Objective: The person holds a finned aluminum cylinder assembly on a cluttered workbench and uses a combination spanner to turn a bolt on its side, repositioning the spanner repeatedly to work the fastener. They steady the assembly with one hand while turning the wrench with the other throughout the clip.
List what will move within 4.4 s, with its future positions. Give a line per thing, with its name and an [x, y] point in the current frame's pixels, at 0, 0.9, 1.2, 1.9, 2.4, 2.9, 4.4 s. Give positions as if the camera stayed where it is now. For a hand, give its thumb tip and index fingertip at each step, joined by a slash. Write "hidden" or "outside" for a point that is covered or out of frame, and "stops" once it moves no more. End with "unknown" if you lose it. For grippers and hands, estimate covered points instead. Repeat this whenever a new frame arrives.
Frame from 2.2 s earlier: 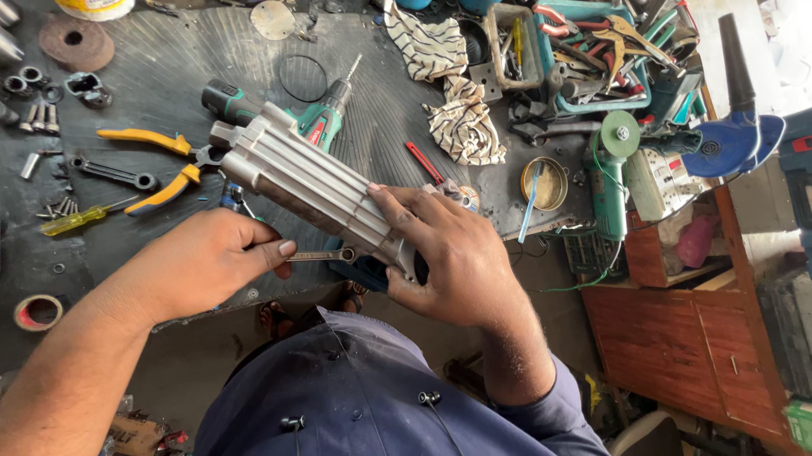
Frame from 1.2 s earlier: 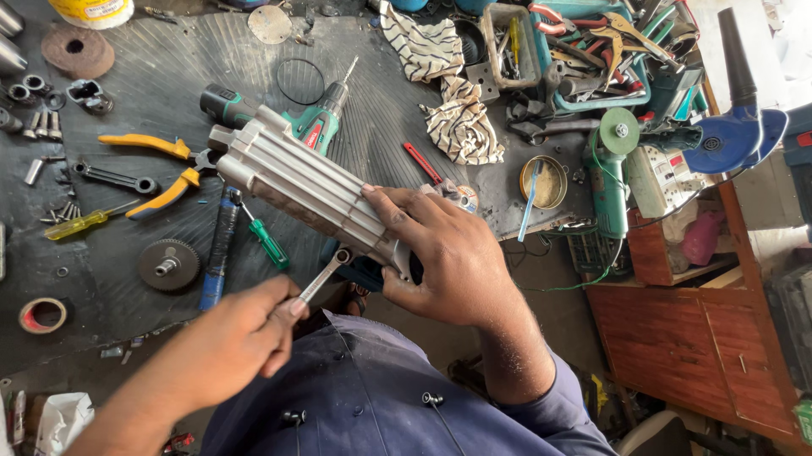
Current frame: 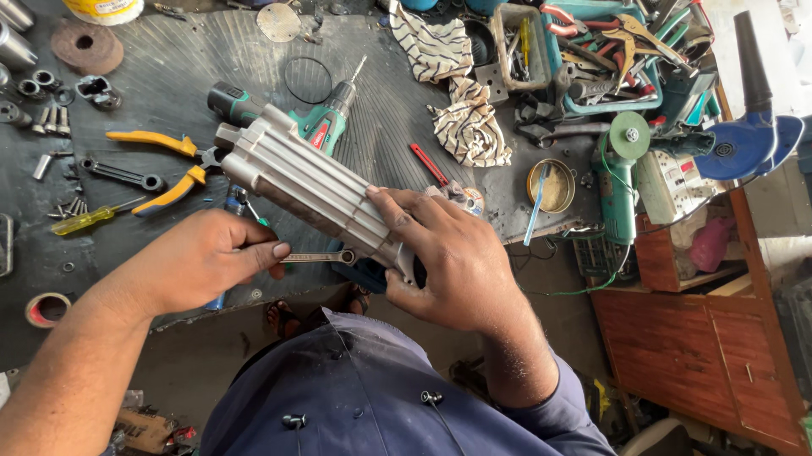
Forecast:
steel combination spanner: [311, 257] [306, 259] [305, 259] [321, 291] [311, 272] [305, 258] [267, 255]
left hand: [291, 253]/[282, 273] [280, 253]/[268, 275] [282, 241]/[282, 269] [312, 325]/[306, 337] [300, 280]/[294, 305] [280, 257]/[253, 277] [260, 263]/[268, 278]
right hand: [394, 283]/[373, 185] [390, 282]/[371, 185] [392, 285]/[374, 187] [396, 278]/[373, 184] [390, 280]/[370, 189] [381, 286]/[369, 189] [383, 278]/[381, 201]

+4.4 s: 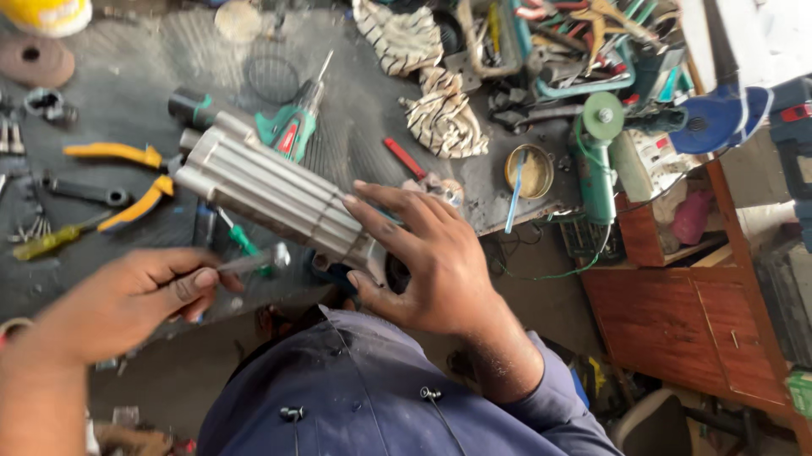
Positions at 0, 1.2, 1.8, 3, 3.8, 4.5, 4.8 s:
steel combination spanner: [244, 263] [306, 265] [298, 268] [292, 260] [305, 286] [295, 264] [299, 264]
left hand: [237, 272]/[247, 286] [303, 316]/[302, 259] [259, 292]/[309, 246] [245, 272]/[311, 254] [291, 326]/[317, 275] [282, 276]/[283, 252] [277, 267]/[277, 258]
right hand: [362, 278]/[352, 201] [363, 282]/[337, 189] [363, 287]/[325, 198] [376, 281]/[331, 201] [375, 285]/[331, 201] [376, 291]/[329, 207] [371, 285]/[324, 202]

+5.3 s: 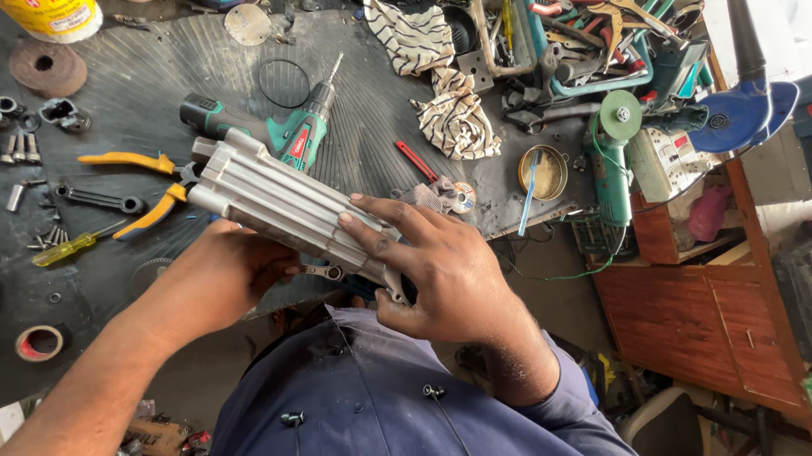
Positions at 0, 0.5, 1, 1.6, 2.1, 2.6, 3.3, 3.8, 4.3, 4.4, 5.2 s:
steel combination spanner: [311, 270] [306, 270] [326, 294] [313, 262] [311, 269] [317, 282] [320, 288] [308, 270] [304, 268] [307, 279] [326, 292]
left hand: [283, 273]/[297, 266] [296, 275]/[293, 269] [326, 304]/[337, 326] [287, 266]/[275, 258] [287, 274]/[290, 263] [299, 296]/[297, 285] [314, 295]/[319, 312] [290, 276]/[292, 267] [275, 273]/[283, 267] [289, 291]/[281, 286] [324, 307]/[333, 327]
right hand: [390, 295]/[340, 218] [385, 300]/[341, 214] [388, 298]/[340, 216] [380, 288]/[333, 201] [385, 298]/[339, 217] [374, 304]/[340, 216] [385, 302]/[340, 218] [385, 295]/[338, 214] [384, 299]/[341, 210] [384, 299]/[340, 212] [389, 297]/[339, 219]

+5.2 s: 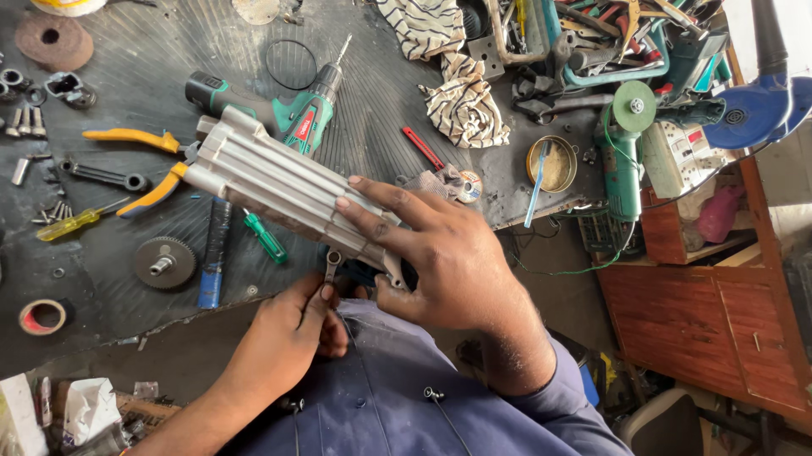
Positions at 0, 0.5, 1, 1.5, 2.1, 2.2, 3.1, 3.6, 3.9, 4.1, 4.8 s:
steel combination spanner: [329, 277] [312, 253] [323, 272] [329, 276] [310, 261] [307, 271] [322, 247] [325, 269] [327, 272] [318, 256] [322, 267]
left hand: [325, 292]/[334, 312] [287, 266]/[290, 259] [320, 285]/[307, 310] [327, 285]/[340, 311] [300, 262]/[299, 255] [296, 276]/[294, 271] [292, 255]/[294, 247] [316, 282]/[309, 291] [318, 280]/[323, 294] [296, 262]/[300, 254] [312, 280]/[305, 286]
right hand: [391, 282]/[342, 200] [384, 287]/[339, 197] [384, 284]/[344, 196] [391, 284]/[341, 202] [390, 283]/[344, 202] [391, 284]/[346, 197] [393, 272]/[346, 184] [371, 291]/[346, 195] [392, 286]/[346, 199] stops

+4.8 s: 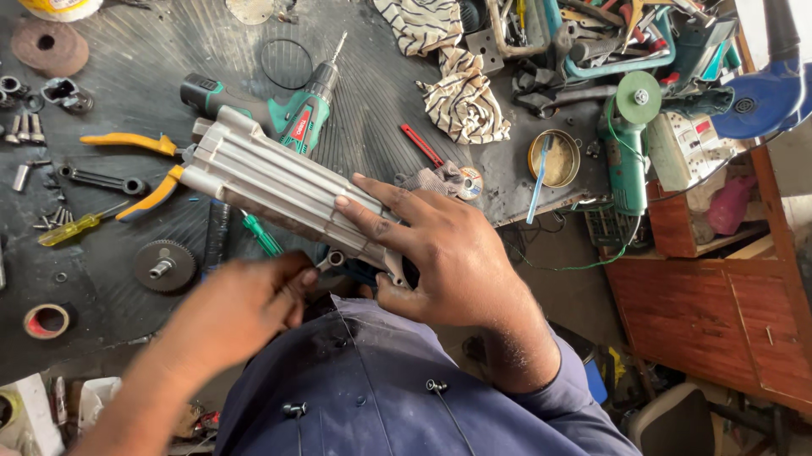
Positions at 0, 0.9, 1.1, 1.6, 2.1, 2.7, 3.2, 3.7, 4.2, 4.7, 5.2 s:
finned aluminum cylinder assembly: [297, 195] [291, 203] [285, 200] [282, 203] [292, 199] [292, 199] [289, 195] [289, 194] [286, 197] [301, 179] [312, 147]
steel combination spanner: [321, 267] [325, 280] [321, 279] [316, 283] [310, 271] [336, 314] [328, 275] [326, 272] [328, 271] [317, 252] [334, 214]
left hand: [311, 281]/[305, 286] [323, 290]/[329, 321] [319, 284]/[326, 311] [309, 293]/[312, 290] [294, 288]/[299, 276] [337, 287]/[354, 309] [324, 282]/[330, 317] [319, 277]/[317, 319] [322, 276]/[314, 312] [321, 261]/[288, 260] [321, 221]/[309, 229]
right hand: [391, 284]/[338, 196] [387, 288]/[333, 209] [384, 288]/[331, 207] [386, 290]/[326, 209] [391, 289]/[337, 207] [392, 282]/[338, 203] [392, 283]/[337, 202] [390, 279]/[336, 199] [389, 280]/[330, 202] [382, 277]/[343, 188] [384, 219]/[380, 119]

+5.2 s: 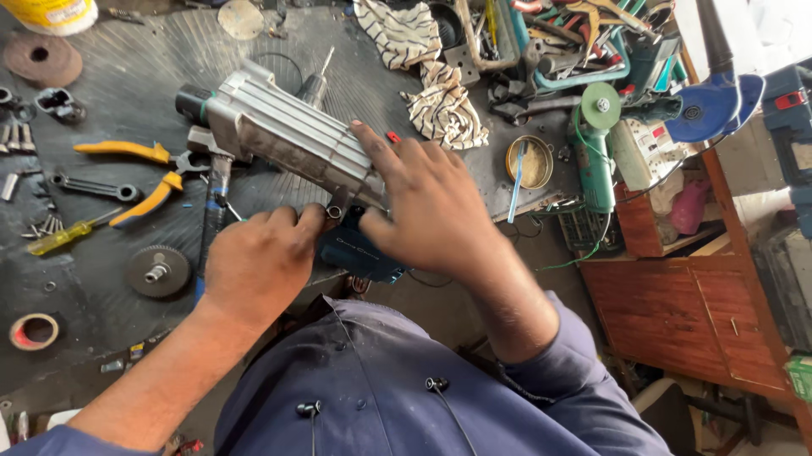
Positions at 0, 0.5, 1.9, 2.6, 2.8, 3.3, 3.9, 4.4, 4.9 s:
finned aluminum cylinder assembly: [307, 149] [330, 130] [300, 193] [294, 203] [292, 195] [280, 205] [282, 215] [282, 217] [278, 228]
steel combination spanner: [327, 215] [344, 190] [321, 273] [332, 284] [328, 279] [327, 290] [325, 304] hidden hidden
left hand: [315, 222]/[304, 230] [359, 190]/[323, 196] [322, 284]/[331, 297] [332, 287]/[350, 307] [328, 286]/[340, 315] [318, 277]/[335, 317] [334, 303]/[335, 308] [329, 314]/[326, 307] [310, 319]/[331, 288]
right hand: [377, 217]/[371, 123] [384, 183]/[392, 107] [354, 249]/[376, 175] [354, 268]/[372, 185] [351, 270]/[365, 174] [354, 282]/[362, 191] [378, 295]/[361, 188] [383, 299]/[361, 190] [381, 309]/[358, 203]

